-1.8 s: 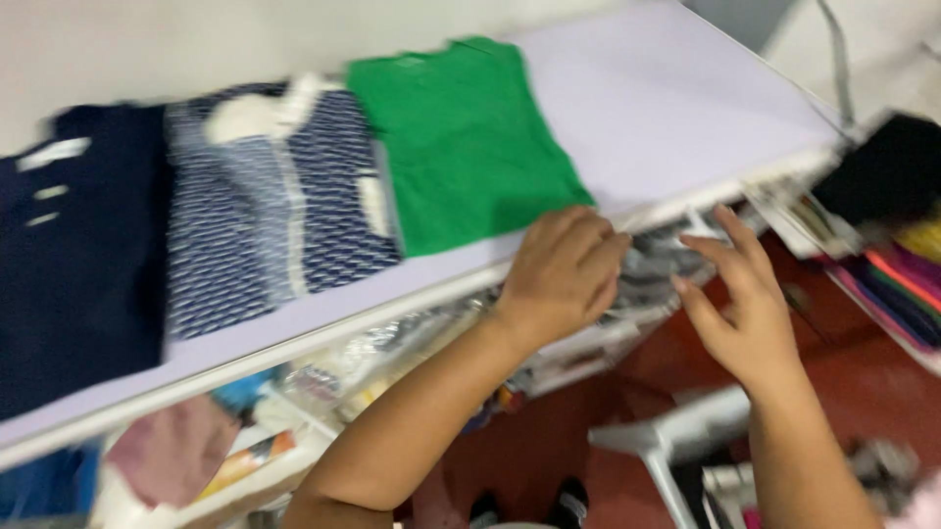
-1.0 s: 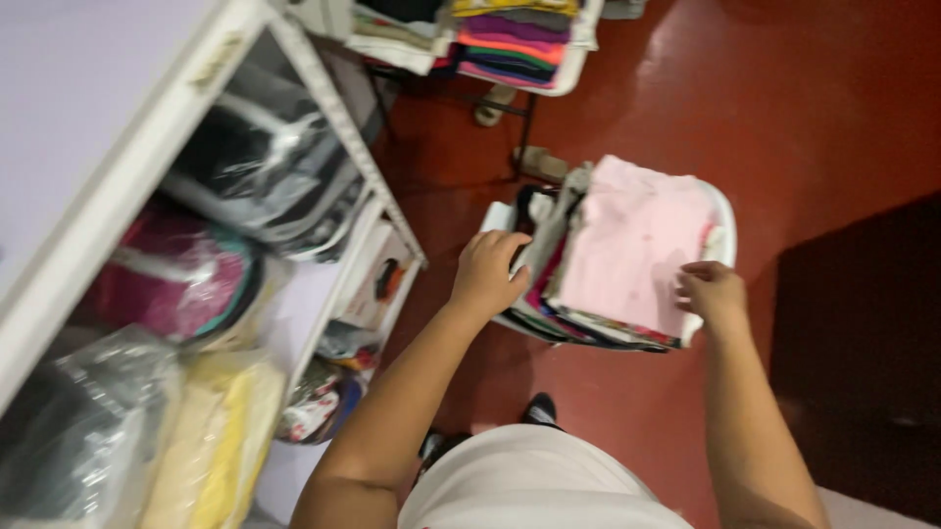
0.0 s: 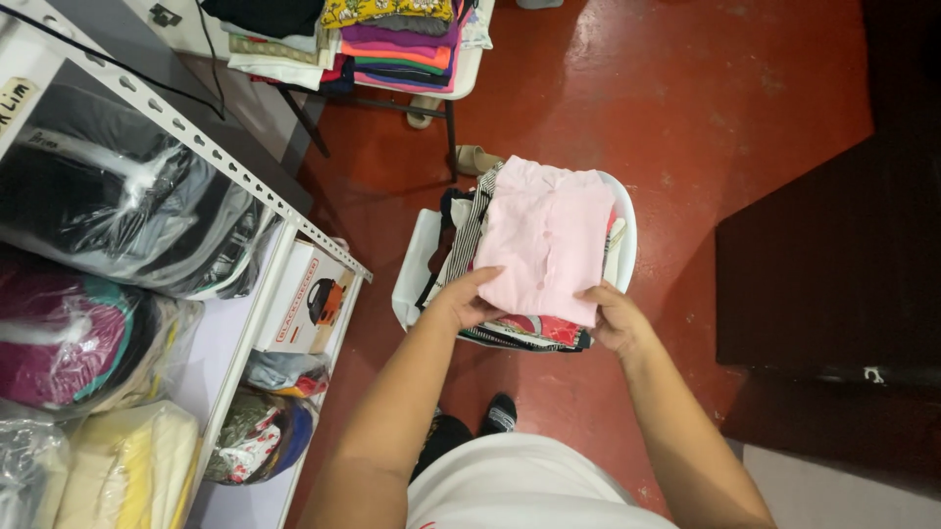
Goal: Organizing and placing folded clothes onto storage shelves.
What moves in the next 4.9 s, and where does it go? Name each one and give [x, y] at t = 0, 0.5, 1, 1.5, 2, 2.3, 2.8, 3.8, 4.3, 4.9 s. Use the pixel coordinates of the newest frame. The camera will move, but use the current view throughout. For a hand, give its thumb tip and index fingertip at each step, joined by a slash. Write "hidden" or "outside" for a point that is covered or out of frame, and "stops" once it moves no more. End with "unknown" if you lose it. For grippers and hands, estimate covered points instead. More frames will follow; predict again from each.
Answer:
light pink buttoned shirt: [544, 240] [541, 257] [432, 291] outside outside outside outside outside outside outside
left hand: [501, 270]/[505, 273] [502, 284]/[504, 250] [396, 334]/[400, 279] [33, 402]/outside outside outside outside outside outside outside
right hand: [578, 293]/[574, 279] [601, 241]/[559, 232] [509, 215]/[473, 193] outside outside outside outside outside outside outside

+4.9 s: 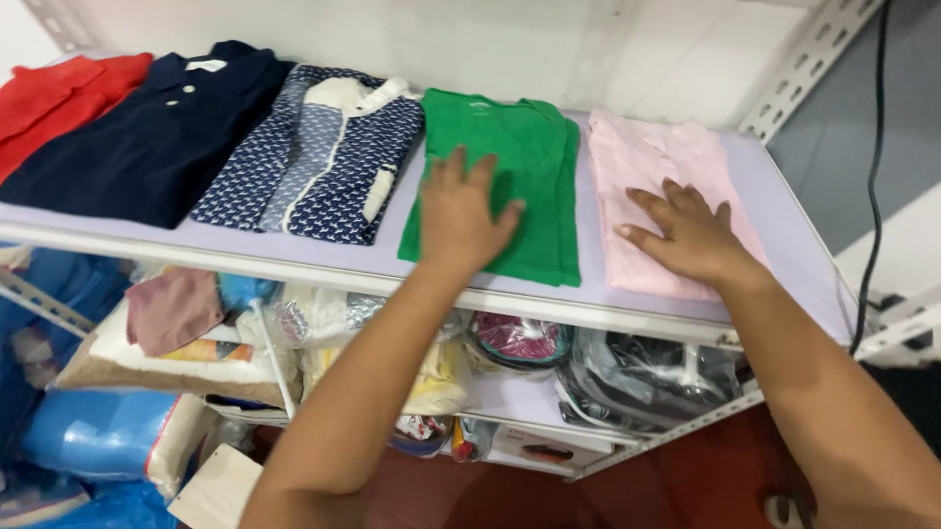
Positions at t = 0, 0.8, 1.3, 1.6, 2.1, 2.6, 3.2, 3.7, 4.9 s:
left hand: [521, 210]/[488, 154] [387, 230]/[348, 177] [246, 167]/[206, 111] [257, 193]/[215, 136] [253, 172]/[207, 120] [490, 395]/[510, 352] outside outside outside
right hand: [621, 238]/[629, 195] [465, 264]/[466, 217] [367, 228]/[379, 175] [341, 250]/[336, 212] [338, 293]/[331, 239] outside outside outside outside

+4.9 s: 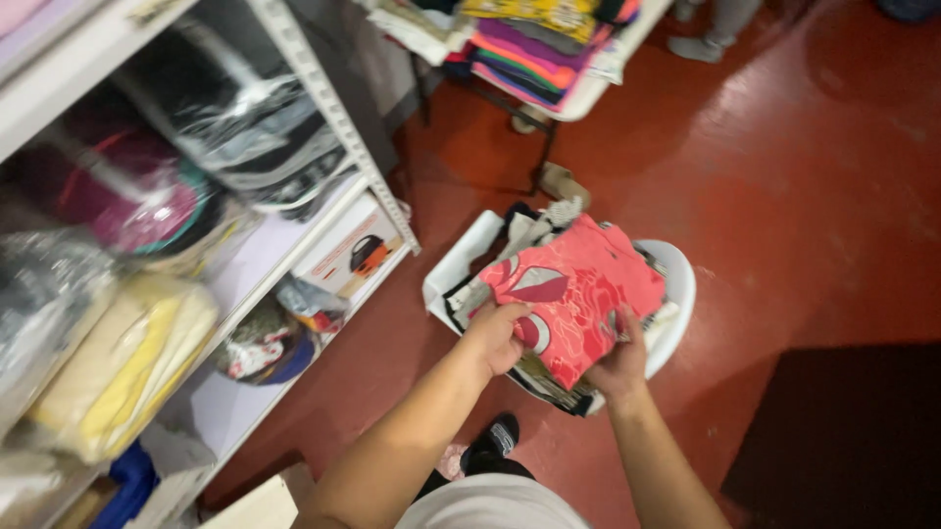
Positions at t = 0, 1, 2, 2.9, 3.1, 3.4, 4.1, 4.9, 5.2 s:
coral floral print shirt: [573, 294] outside outside outside outside outside stops
left hand: [528, 302]/[534, 284] outside outside outside outside outside outside [399, 353]/[401, 322] [508, 329]/[509, 308]
right hand: [627, 306]/[591, 294] [25, 374]/[2, 345] outside outside outside outside [125, 354]/[105, 342] [567, 344]/[563, 327] [593, 348]/[602, 321]

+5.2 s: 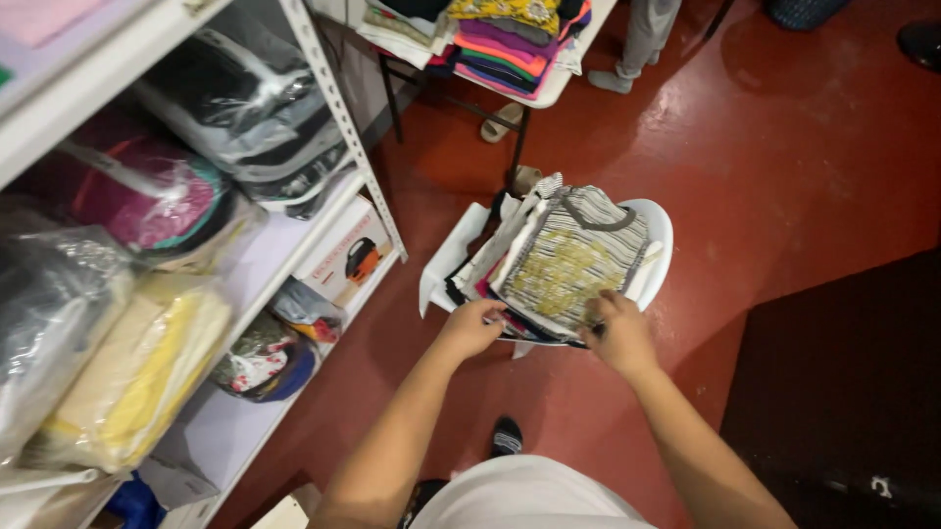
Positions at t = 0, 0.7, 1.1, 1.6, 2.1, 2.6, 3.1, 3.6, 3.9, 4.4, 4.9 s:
striped shirt with gold print: [573, 262] [569, 253] [569, 255] [563, 268] [494, 273] [209, 304] outside outside outside outside outside
left hand: [503, 325]/[501, 306] [534, 278]/[534, 296] [543, 284]/[536, 272] [531, 297]/[525, 290] [437, 322]/[434, 302] [140, 441]/[148, 403] outside outside outside outside outside
right hand: [584, 330]/[590, 304] [586, 314]/[587, 306] [604, 303]/[598, 303] [623, 238]/[598, 235] [542, 219]/[530, 207] [254, 180]/[214, 153] outside outside outside outside outside

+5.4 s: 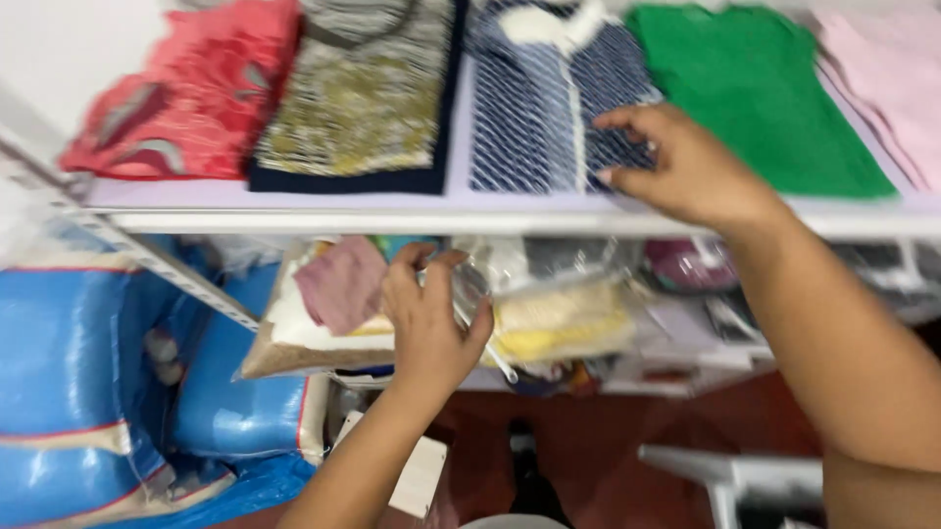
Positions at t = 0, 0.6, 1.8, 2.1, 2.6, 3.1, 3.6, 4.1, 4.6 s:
dark patchwork print top: outside outside outside outside outside outside outside [741, 303] [595, 34]
left hand: [485, 301]/[458, 255] [664, 457]/[686, 403] outside outside outside outside [803, 491]/[817, 467] [590, 382]/[599, 342] [496, 146]/[500, 98]
right hand: [604, 181]/[600, 127] [848, 478]/[853, 448] outside outside outside outside outside [829, 213]/[800, 159] outside

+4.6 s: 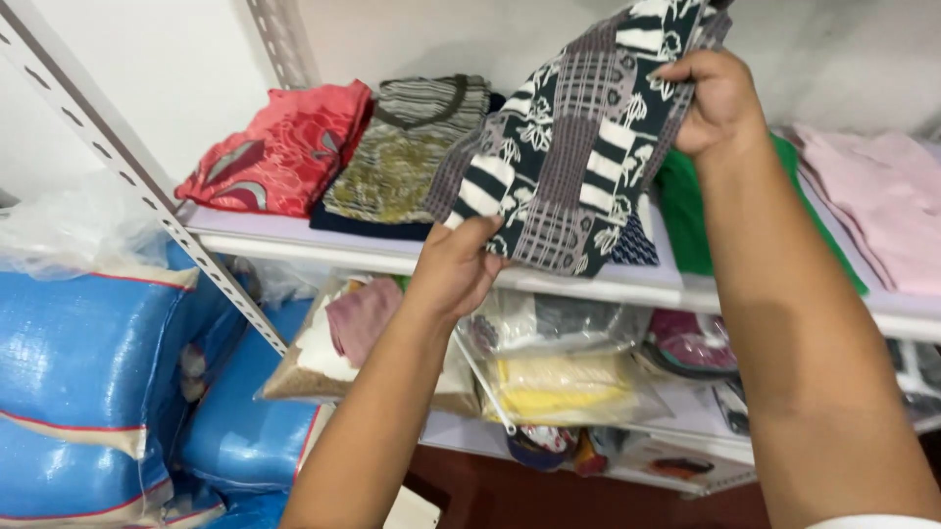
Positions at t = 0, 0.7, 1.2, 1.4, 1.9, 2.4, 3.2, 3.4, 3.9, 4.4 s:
dark patchwork print top: [581, 147] [551, 192] [555, 187] [559, 174] [559, 174] [559, 174] hidden hidden hidden hidden
left hand: [499, 220]/[508, 184] [509, 220]/[522, 207] [505, 238]/[467, 215] [500, 252]/[440, 216] [544, 340]/[530, 269] [709, 523]/[746, 494] outside outside outside outside
right hand: [667, 67]/[638, 42] [619, 138]/[614, 117] [621, 153]/[615, 141] [637, 140]/[627, 121] [729, 286]/[716, 248] outside outside outside outside outside

